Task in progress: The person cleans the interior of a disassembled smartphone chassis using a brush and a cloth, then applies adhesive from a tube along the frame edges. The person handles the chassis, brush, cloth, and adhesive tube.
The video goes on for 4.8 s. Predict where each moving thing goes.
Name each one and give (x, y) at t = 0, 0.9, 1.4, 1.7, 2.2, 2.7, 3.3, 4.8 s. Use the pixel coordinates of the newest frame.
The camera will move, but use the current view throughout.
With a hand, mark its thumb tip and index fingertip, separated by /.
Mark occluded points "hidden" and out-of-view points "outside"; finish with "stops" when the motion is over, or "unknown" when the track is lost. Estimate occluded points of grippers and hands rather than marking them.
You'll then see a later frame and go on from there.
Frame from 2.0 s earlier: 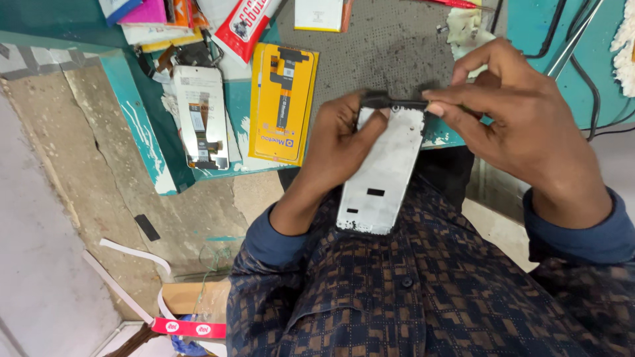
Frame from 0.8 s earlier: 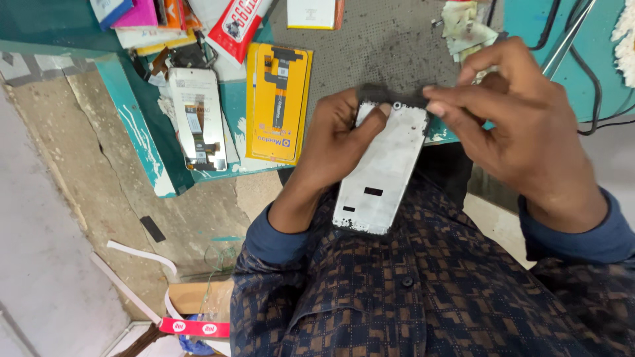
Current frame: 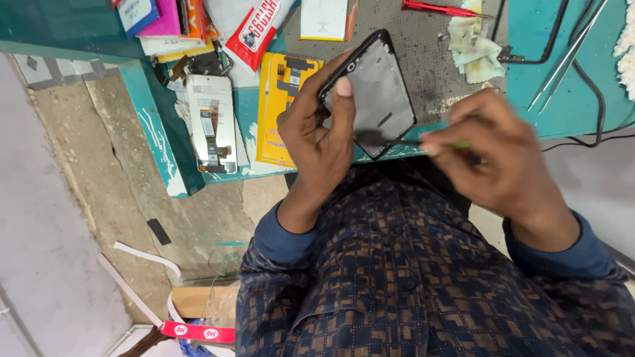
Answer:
black phone chassis with white interior: (373, 94) (404, 176) (402, 173) (404, 174) (405, 175) (403, 176) (401, 174) (348, 176)
green and black toothbrush: (451, 145) (494, 146) (485, 159) (483, 166) (486, 168) (482, 172) (478, 166) outside
left hand: (345, 83)/(345, 58) (385, 119)/(403, 105) (386, 119)/(402, 109) (389, 124)/(404, 111) (390, 126)/(405, 114) (390, 124)/(403, 117) (387, 123)/(401, 113) (333, 132)/(337, 124)
right hand: (427, 140)/(427, 133) (462, 175)/(462, 118) (442, 174)/(448, 131) (441, 180)/(450, 132) (444, 178)/(449, 129) (441, 184)/(450, 133) (437, 177)/(440, 131) (609, 40)/(621, 35)

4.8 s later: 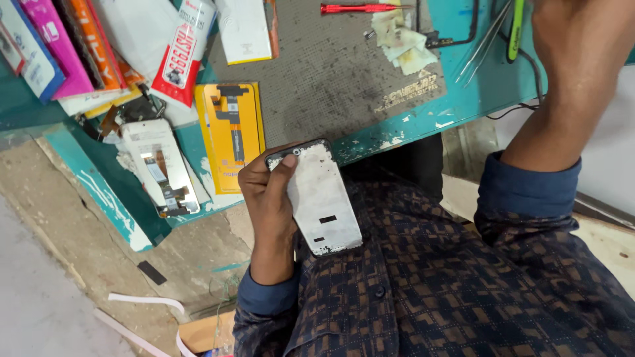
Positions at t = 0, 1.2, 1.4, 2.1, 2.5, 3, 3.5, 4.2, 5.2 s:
black phone chassis with white interior: (319, 200) (388, 179) (408, 188) (426, 198) (446, 197) (440, 199) (439, 205) (438, 200) (411, 187)
silver metal tweezers: (484, 45) outside (550, 82) (557, 105) (626, 81) (561, 103) (571, 119) (572, 115) outside
left hand: (293, 158)/(296, 149) (386, 118)/(399, 104) (415, 120)/(424, 114) (434, 117)/(441, 126) (451, 123)/(458, 126) (445, 120)/(455, 122) (446, 125)/(457, 126) (440, 117)/(450, 123) (408, 114)/(421, 106)
right hand: (547, 7)/(557, 1) outside (552, 96)/(545, 57) (553, 137)/(531, 114) (585, 109)/outside (549, 132)/(507, 110) (575, 113)/(473, 108) (520, 142)/(531, 117) outside

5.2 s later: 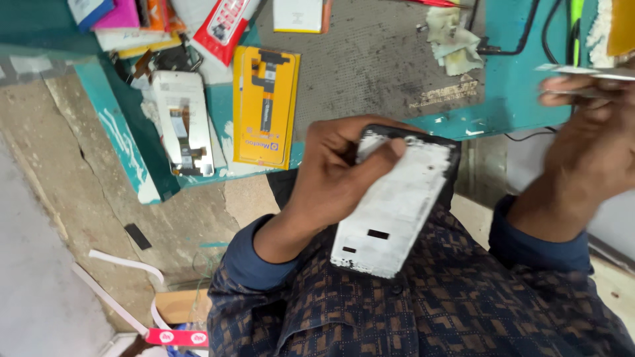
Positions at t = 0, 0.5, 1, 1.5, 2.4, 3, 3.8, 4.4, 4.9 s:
black phone chassis with white interior: (392, 202) (361, 183) (371, 179) (359, 190) (357, 187) (359, 195) (372, 208) (379, 204) (376, 205)
green and black toothbrush: (576, 12) (576, 12) (498, 73) (394, 153) (400, 160) (413, 148) (378, 173) (443, 177) (425, 181)
silver metal tweezers: (593, 72) (501, 52) (464, 70) stops
left hand: (401, 145)/(412, 140) (366, 131)/(375, 128) (381, 124)/(391, 121) (370, 144)/(376, 139) (366, 147)/(372, 137) (361, 144)/(371, 137) (385, 171)/(388, 158) (379, 160)/(388, 153) (366, 165)/(376, 152)
right hand: (582, 92)/(582, 76) (484, 73)/(507, 59) unknown

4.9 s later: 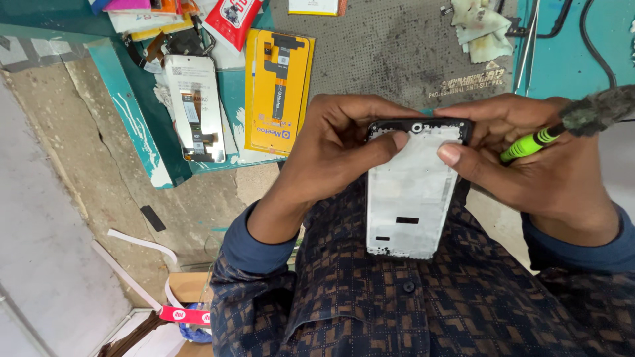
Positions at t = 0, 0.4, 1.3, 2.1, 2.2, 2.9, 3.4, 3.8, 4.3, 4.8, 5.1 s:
black phone chassis with white interior: (412, 189) (412, 184) (414, 187) (415, 185) (415, 184) (419, 186) (415, 184) (413, 185) (407, 172) (405, 144) (413, 135)
green and black toothbrush: (533, 142) (531, 147) (529, 136) (526, 140) (526, 141) (531, 139) (524, 139) (519, 138) (509, 114) (494, 94) (508, 68)
left hand: (401, 138)/(416, 120) (395, 132)/(413, 120) (389, 140)/(410, 118) (397, 137)/(411, 123) (399, 135)/(412, 123) (403, 140)/(415, 123) (393, 130)/(411, 118) (390, 137)/(405, 124) (387, 120)/(398, 105) (386, 107)/(393, 84) (391, 100)/(399, 79)
right hand: (456, 157)/(449, 122) (454, 160)/(445, 122) (447, 153)/(440, 119) (448, 157)/(442, 122) (450, 157)/(444, 121) (451, 158)/(444, 120) (447, 153)/(440, 119) (442, 155)/(436, 121) (444, 134)/(444, 102) (460, 101)/(493, 96) (459, 96)/(495, 79)

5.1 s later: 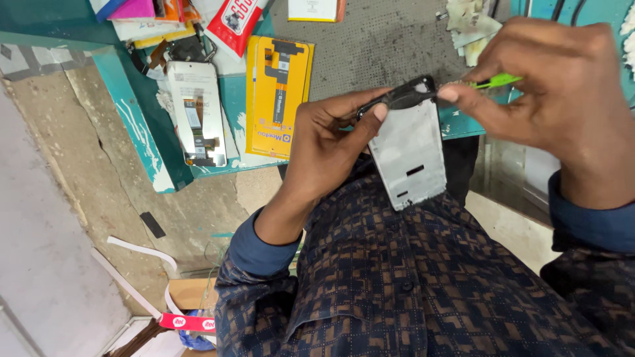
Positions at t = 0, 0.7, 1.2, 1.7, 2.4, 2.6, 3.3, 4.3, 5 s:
black phone chassis with white interior: (405, 145) (391, 133) (378, 110) (410, 89) (407, 57) (405, 53) (380, 60) stops
green and black toothbrush: (491, 82) outside (556, 14) stops
left hand: (383, 112)/(391, 92) (345, 100)/(351, 82) (346, 85)/(348, 69) (374, 79)/(367, 41) (350, 163)/(351, 143) (359, 173)/(355, 161) (363, 129)/(349, 140) (344, 127)/(345, 144) (360, 114)/(361, 133)
right hand: (447, 108)/(480, 92) outside (464, 103)/(469, 76) (435, 120)/(426, 108) (407, 94)/(421, 66) (400, 93)/(421, 62) (448, 90)/(461, 94) (475, 94)/(462, 124) (482, 87)/(476, 114)

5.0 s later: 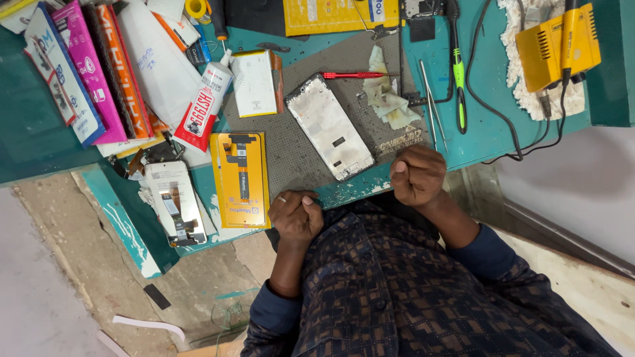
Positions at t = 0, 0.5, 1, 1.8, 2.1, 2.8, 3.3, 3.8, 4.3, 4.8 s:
left hand: (305, 192)/(311, 207) (304, 194)/(311, 208) (297, 198)/(303, 211) (284, 205)/(286, 220) (284, 207)/(285, 221) (287, 212)/(287, 229) (305, 216)/(295, 231) (306, 223)/(295, 235) (301, 226)/(291, 240) (299, 226)/(289, 238)
right hand: (394, 159)/(401, 177) (395, 160)/(401, 178) (385, 160)/(390, 181) (363, 163)/(367, 185) (361, 164)/(365, 185) (363, 170)/(364, 191) (371, 177)/(368, 194) (365, 186)/(365, 202) (359, 192)/(361, 207) (356, 194)/(359, 209)

